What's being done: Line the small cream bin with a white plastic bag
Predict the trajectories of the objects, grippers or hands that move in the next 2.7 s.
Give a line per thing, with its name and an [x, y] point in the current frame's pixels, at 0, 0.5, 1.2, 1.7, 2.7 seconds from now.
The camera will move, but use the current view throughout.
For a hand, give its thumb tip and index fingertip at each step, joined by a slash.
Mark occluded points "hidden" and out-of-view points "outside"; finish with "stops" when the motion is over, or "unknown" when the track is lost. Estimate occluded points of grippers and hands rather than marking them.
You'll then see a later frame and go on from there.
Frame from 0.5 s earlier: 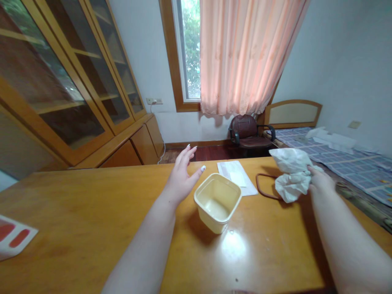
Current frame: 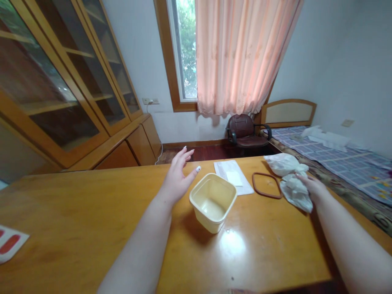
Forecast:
knotted white plastic trash bag: [293, 176] [299, 170] [308, 176] stops
small cream bin: [213, 203] [213, 203] [211, 200] [189, 182] [183, 176]
small white wipe: [233, 175] [233, 175] [233, 175] [231, 176] [248, 169]
left hand: [198, 169]/[193, 152] [199, 170]/[198, 157] [200, 180]/[202, 169] [176, 170]/[178, 162] [169, 161]/[165, 157]
right hand: [293, 174]/[298, 177] [303, 179]/[308, 175] [233, 178]/[230, 179] [231, 184]/[232, 178] [252, 173]/[252, 168]

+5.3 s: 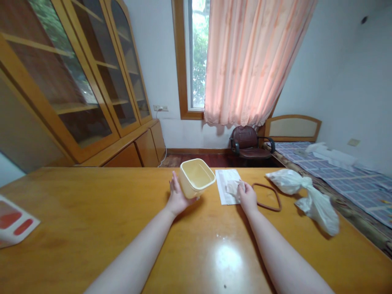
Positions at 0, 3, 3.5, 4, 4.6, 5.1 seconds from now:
small cream bin: [196, 178] [196, 184] [202, 192] [205, 195] [202, 204] [202, 196]
small white wipe: [233, 188] [209, 183] [213, 182] [215, 184] [218, 190] [217, 187]
left hand: [198, 198]/[173, 173] [195, 203]/[176, 179] [197, 210]/[183, 182] [197, 216]/[189, 181] [193, 223]/[199, 187] [187, 204]/[193, 185]
right hand: [239, 185]/[239, 182] [210, 176]/[212, 187] [211, 178]/[212, 185] [214, 178]/[214, 183] [215, 188]/[218, 194] [215, 182]/[218, 188]

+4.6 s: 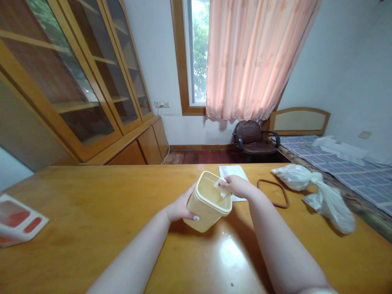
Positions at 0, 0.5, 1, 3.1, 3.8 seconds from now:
small cream bin: [207, 202] [206, 193] [204, 184] hidden [206, 194]
small white wipe: [222, 187] [221, 184] [219, 182] [217, 183] [219, 179]
left hand: [198, 221]/[203, 185] [191, 202]/[197, 182] [203, 203]/[184, 177] unknown
right hand: [220, 185]/[223, 190] [219, 179]/[222, 185] [219, 178]/[221, 186] [214, 185]/[219, 189] [218, 175]/[218, 179]

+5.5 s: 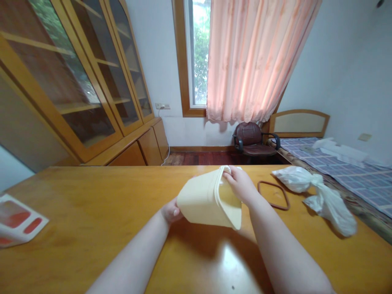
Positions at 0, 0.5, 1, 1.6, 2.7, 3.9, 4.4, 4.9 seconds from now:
small cream bin: [210, 199] [204, 192] [210, 201] [207, 202] [206, 182] [194, 177] [192, 174] [191, 174]
small white wipe: [223, 178] [222, 179] [224, 175] [223, 174] [221, 172] [212, 176] [208, 184] [214, 184]
left hand: [177, 212]/[199, 188] [178, 199]/[193, 187] [183, 195]/[200, 192] [180, 195]/[199, 189] [186, 183]/[197, 186] [191, 190]/[187, 178] [194, 191]/[185, 177] [179, 187]/[167, 176]
right hand: [223, 173]/[220, 176] [222, 175]/[220, 177] [223, 178]/[222, 181] [222, 175]/[222, 181] [222, 172]/[218, 176] [215, 171]/[207, 167] [211, 177]/[200, 175] [216, 182]/[213, 184]

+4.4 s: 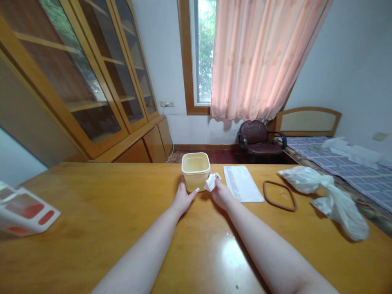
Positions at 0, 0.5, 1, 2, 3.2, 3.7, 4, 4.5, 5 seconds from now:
small white wipe: [212, 182] [218, 183] [266, 188] [219, 199] [233, 206] [233, 206] [232, 207] [235, 196] [230, 198]
brown square bin rim ring: [279, 196] [279, 196] [282, 194] [226, 188] [220, 186] [220, 187] [220, 186] [218, 185] [221, 187]
left hand: [197, 189]/[189, 175] [183, 185]/[172, 174] [194, 193]/[190, 182] [214, 195]/[214, 196] [214, 195]/[210, 196] [216, 197]/[211, 198] [215, 197]/[211, 198] [215, 196]/[209, 198] [218, 199]/[213, 200]
right hand: [215, 176]/[204, 173] [220, 180]/[217, 182] [269, 184]/[271, 190] [226, 200]/[223, 200] [233, 188]/[228, 194] [233, 196]/[235, 200] [231, 198]/[235, 205] [239, 186]/[238, 197] [234, 189]/[233, 200]

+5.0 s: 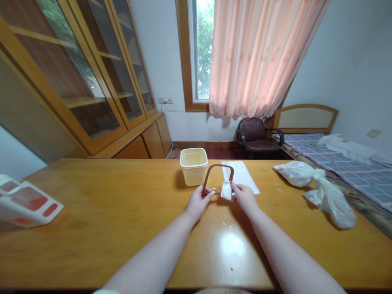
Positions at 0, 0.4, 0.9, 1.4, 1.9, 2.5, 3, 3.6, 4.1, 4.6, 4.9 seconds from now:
brown square bin rim ring: [218, 180] [220, 179] [221, 182] [224, 191] [219, 194] [220, 191] [219, 191] [223, 200] [220, 203] [220, 207] [219, 207]
left hand: [215, 192]/[211, 193] [215, 193]/[215, 194] [217, 194]/[218, 198] [219, 196]/[219, 204] [210, 189]/[210, 199] [216, 194]/[211, 184] [214, 193]/[204, 178] [217, 201]/[212, 182] [214, 200]/[213, 183] stops
right hand: [231, 182]/[229, 193] [224, 187]/[221, 193] [227, 186]/[227, 194] [233, 184]/[232, 190] [230, 187]/[230, 190] [231, 184]/[230, 188] [230, 186]/[227, 187] [233, 185]/[230, 186] [229, 190]/[224, 188] [224, 190]/[220, 189] [224, 191]/[221, 189]

